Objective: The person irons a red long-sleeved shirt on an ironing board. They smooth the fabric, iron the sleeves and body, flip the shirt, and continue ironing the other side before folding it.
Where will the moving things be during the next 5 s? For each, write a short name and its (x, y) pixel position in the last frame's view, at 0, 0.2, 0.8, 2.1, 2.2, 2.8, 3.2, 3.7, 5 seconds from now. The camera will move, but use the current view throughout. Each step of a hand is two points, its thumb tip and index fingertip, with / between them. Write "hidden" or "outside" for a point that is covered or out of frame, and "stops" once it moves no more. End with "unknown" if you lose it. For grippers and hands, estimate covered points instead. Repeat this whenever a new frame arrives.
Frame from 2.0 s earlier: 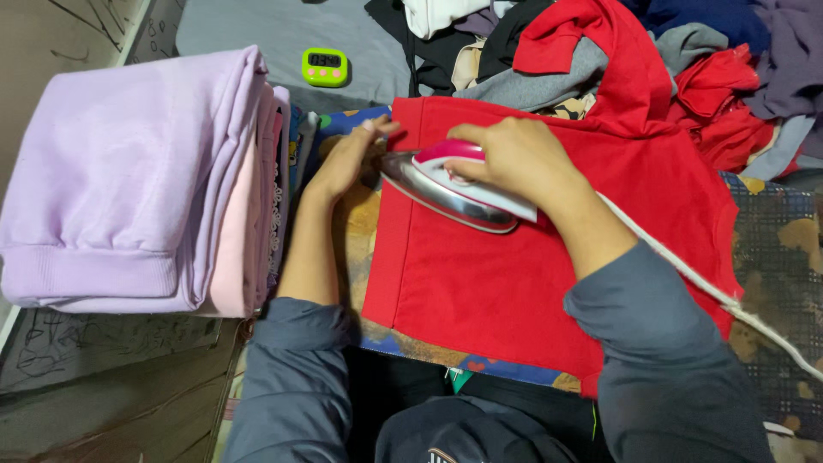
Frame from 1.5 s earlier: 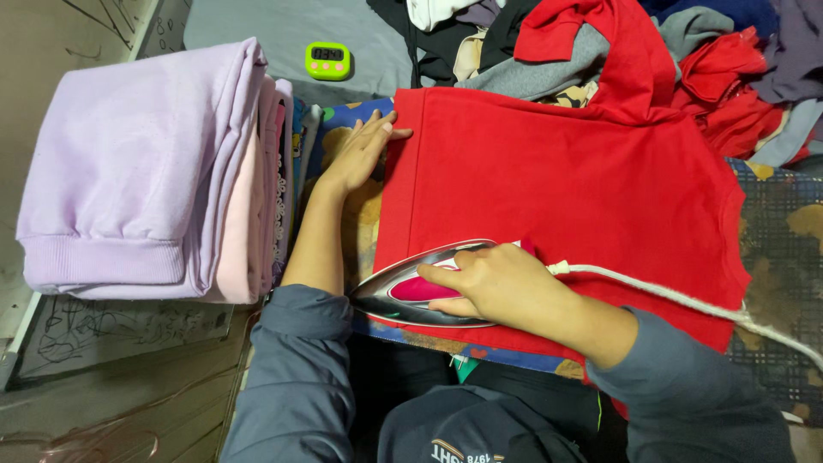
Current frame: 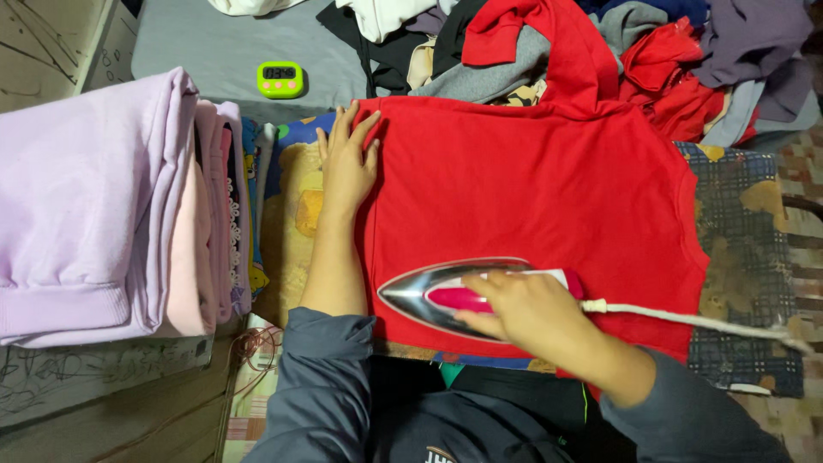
pink and white clothes iron: (473, 297) (468, 311) (454, 150) (593, 161) (597, 149) (607, 303) (653, 284) (689, 194) (489, 293)
left hand: (376, 144)/(377, 117) (389, 148)/(390, 117) (392, 144)/(388, 115) (414, 157)/(401, 124) (414, 157)/(401, 124) (416, 154)/(404, 121) stops
right hand: (460, 315)/(470, 277) (454, 334)/(465, 292) (437, 126)/(464, 108) (586, 132)/(617, 115) (590, 118)/(619, 102) (600, 319)/(606, 283) (651, 277)/(682, 256) (691, 171)/(714, 157) (469, 324)/(482, 287)

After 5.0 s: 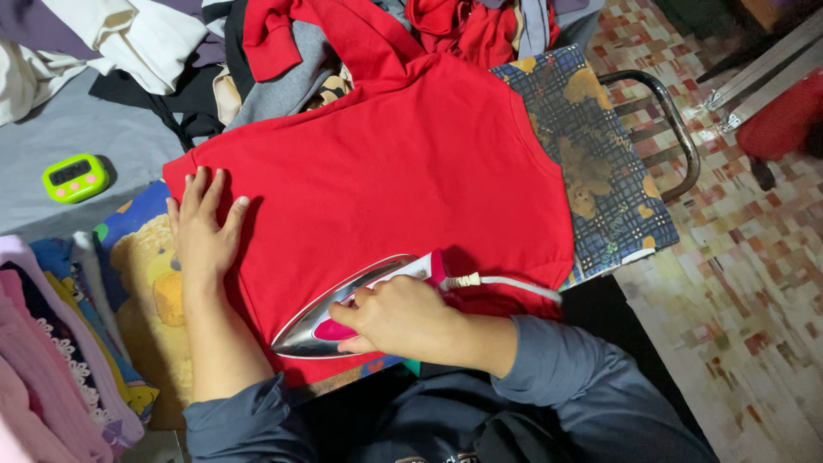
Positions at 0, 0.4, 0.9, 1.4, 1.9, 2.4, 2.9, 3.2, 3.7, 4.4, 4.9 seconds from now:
pink and white clothes iron: (356, 311) (459, 251) (507, 232) (397, 297) (534, 185) (527, 147) (537, 255) (493, 171) (483, 107) (479, 270) (393, 141)
left hand: (246, 200)/(221, 171) (247, 201)/(222, 172) (248, 201)/(221, 172) (245, 201)/(219, 173) (246, 204)/(221, 174) (246, 202)/(221, 173) (248, 205)/(219, 175) (249, 206)/(219, 175) (248, 209)/(218, 178) (239, 210)/(204, 180) (238, 213)/(202, 183)
right hand: (347, 352)/(348, 308) (456, 269)/(454, 229) (506, 244)/(503, 209) (398, 327)/(395, 281) (530, 164)/(553, 143) (520, 130)/(531, 110) (541, 254)/(543, 221) (488, 156)/(508, 129) (468, 76)/(494, 61) (476, 267)/(486, 231) (373, 118)/(393, 89)

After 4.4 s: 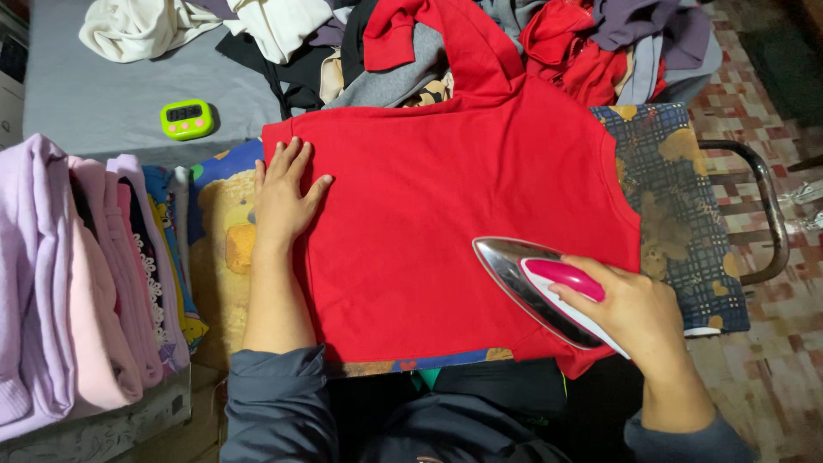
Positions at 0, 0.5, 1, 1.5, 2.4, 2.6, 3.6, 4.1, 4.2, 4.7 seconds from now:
pink and white clothes iron: (553, 289) (491, 150) (470, 254) (433, 256) (392, 254) (402, 308) (341, 215) (369, 317) (372, 317) (450, 166)
left hand: (330, 179)/(307, 144) (328, 182)/(304, 146) (325, 182)/(302, 147) (327, 185)/(302, 149) (317, 185)/(300, 151) (312, 184)/(300, 153) (252, 165)/(281, 155) (283, 175)/(282, 157) (295, 184)/(279, 156) (310, 192)/(280, 153)
right hand: (552, 286)/(566, 255) (480, 125)/(504, 103) (469, 250)/(472, 218) (432, 256)/(436, 216) (382, 255)/(382, 222) (389, 328)/(385, 287) (323, 212)/(329, 186) (354, 348)/(343, 307) (358, 347)/(347, 306) (434, 145)/(453, 122)

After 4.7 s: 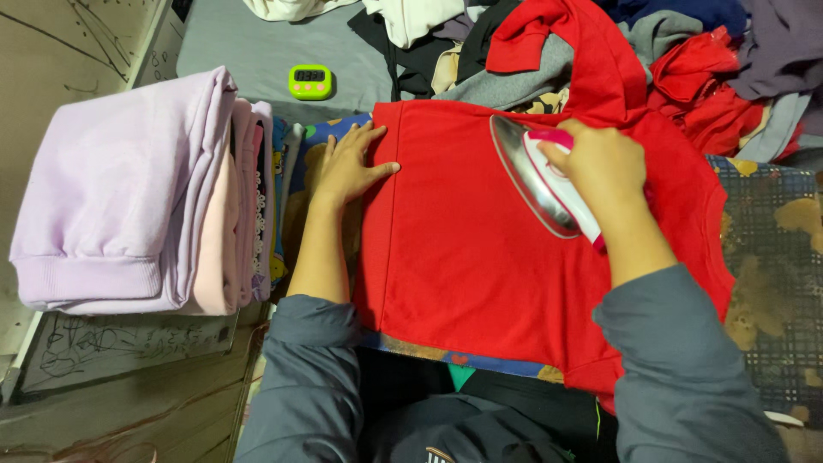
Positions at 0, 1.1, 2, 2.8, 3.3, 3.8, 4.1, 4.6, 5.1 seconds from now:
pink and white clothes iron: (547, 174) (506, 309) (658, 325) (458, 313) (627, 305) (590, 307) (636, 206) (669, 191) (583, 318)
left hand: (399, 167)/(380, 124) (412, 144)/(376, 114) (421, 156)/(381, 111) (404, 146)/(383, 119) stops
right hand: (538, 148)/(562, 130) (494, 331)/(488, 286) (665, 333)/(667, 293) (438, 345)/(439, 302) (630, 303)/(651, 272) (595, 310)/(608, 272) (640, 190)/(668, 167) (671, 166)/(696, 147) (584, 327)/(593, 285)

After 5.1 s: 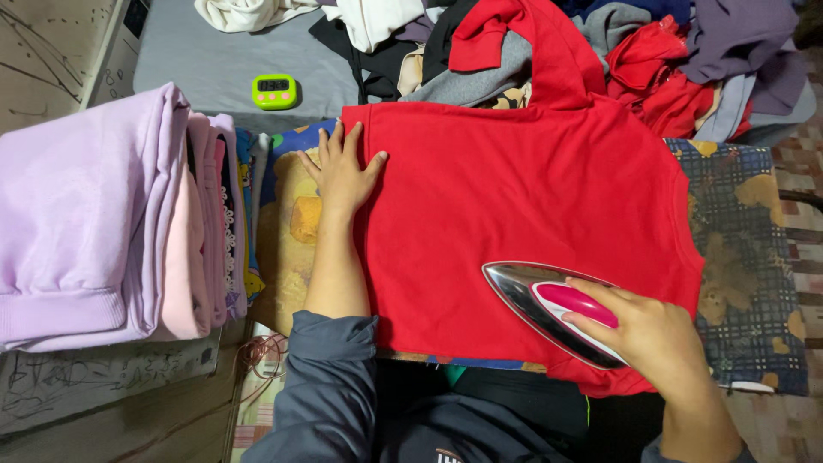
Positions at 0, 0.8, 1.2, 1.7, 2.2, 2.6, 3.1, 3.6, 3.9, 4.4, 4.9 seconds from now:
pink and white clothes iron: (567, 310) (535, 172) (471, 273) (441, 169) (462, 237) (551, 251) (654, 174) (654, 311) (663, 263) (678, 164) (680, 283)
left hand: (384, 156)/(356, 125) (377, 159)/(358, 128) (364, 155)/(359, 129) (364, 160)/(360, 131) (393, 168)/(380, 134) (397, 171)/(381, 131) (400, 170)/(384, 130) stops
right hand: (569, 318)/(574, 277) (526, 151)/(537, 131) (458, 281)/(460, 244) (429, 149)/(447, 126) (450, 234)/(456, 203) (553, 246)/(571, 215) (656, 146)/(678, 133) (656, 301)/(668, 276) (670, 245)/(697, 232) (688, 133)/(715, 120) (685, 274)/(700, 252)

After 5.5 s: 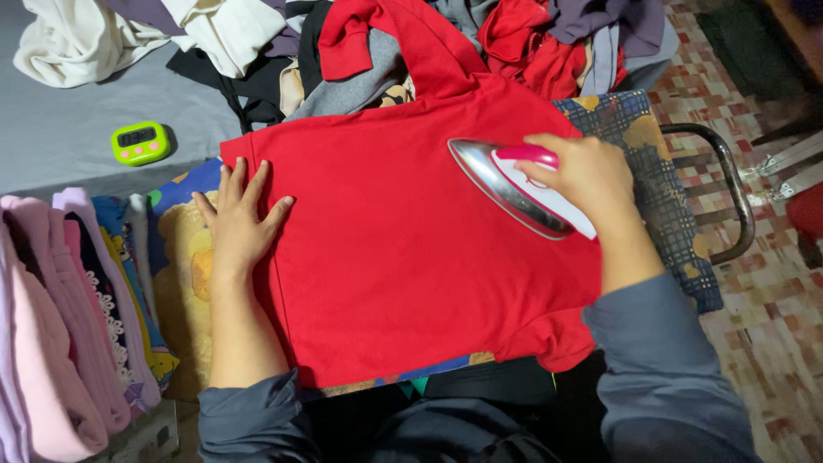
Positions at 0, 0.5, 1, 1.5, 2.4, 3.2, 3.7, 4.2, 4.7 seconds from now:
pink and white clothes iron: (522, 185) (491, 176) (476, 302) (414, 217) (368, 307) (323, 193) (367, 290) (508, 218) (575, 217)
left hand: (291, 202)/(264, 164) (288, 206)/(261, 169) (287, 205)/(258, 168) (287, 206)/(259, 170) (285, 205)/(257, 169) (264, 195)/(245, 167) (282, 204)/(256, 169) (285, 201)/(264, 166) (283, 197)/(267, 164)
right hand: (518, 170)/(532, 139) (482, 165)/(486, 137) (477, 321)/(467, 273) (405, 212)/(412, 171) (356, 326)/(351, 282) (300, 180)/(313, 147) (354, 301)/(358, 260) (504, 205)/(527, 177) (576, 201)/(597, 184)

